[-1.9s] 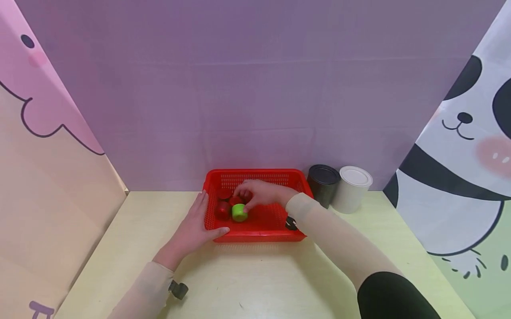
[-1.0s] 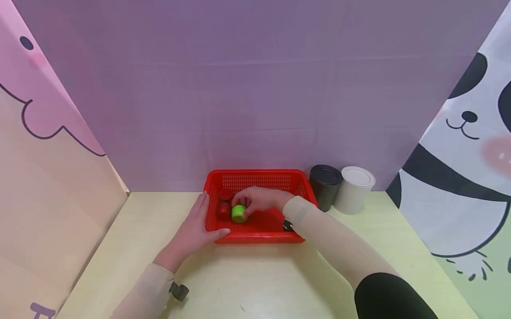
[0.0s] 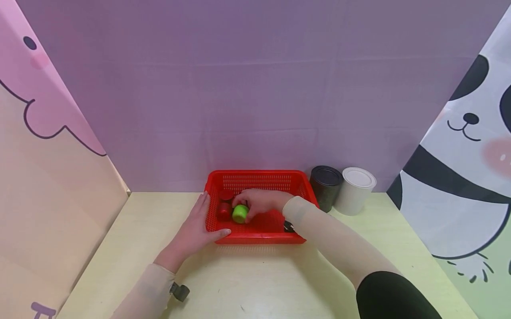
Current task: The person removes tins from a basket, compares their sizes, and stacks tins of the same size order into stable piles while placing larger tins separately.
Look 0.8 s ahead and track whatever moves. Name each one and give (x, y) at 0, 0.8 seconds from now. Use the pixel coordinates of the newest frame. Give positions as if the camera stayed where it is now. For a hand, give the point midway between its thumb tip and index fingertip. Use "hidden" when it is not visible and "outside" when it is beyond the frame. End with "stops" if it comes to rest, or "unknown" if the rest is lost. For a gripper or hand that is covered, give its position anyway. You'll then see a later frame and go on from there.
small green tin: (240, 214) (244, 203)
right hand: (249, 214) (253, 204)

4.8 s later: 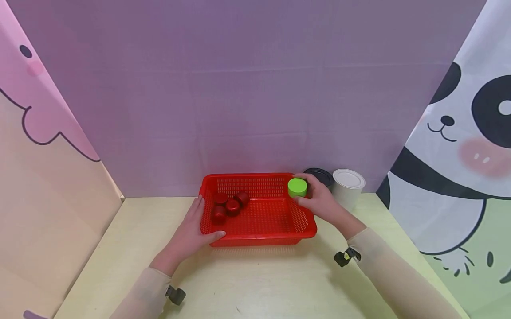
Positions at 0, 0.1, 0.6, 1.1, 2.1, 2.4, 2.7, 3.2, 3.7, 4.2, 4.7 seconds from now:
small green tin: (297, 188) (300, 189) (314, 194) (321, 197) (325, 204) (326, 208) (324, 211) (323, 214) stops
right hand: (303, 187) (306, 188) (319, 193) (325, 195) (332, 202) (332, 206) (331, 209) stops

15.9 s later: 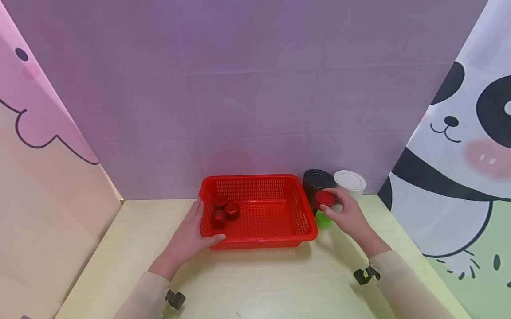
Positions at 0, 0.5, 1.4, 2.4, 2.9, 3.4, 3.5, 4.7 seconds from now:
small red tin: (324, 200) (327, 203) (327, 209) (326, 211) (326, 211) (325, 212) (325, 212) hidden
right hand: (329, 197) (333, 199) (333, 205) (333, 208) (332, 208) (337, 201) (337, 199) (284, 189)

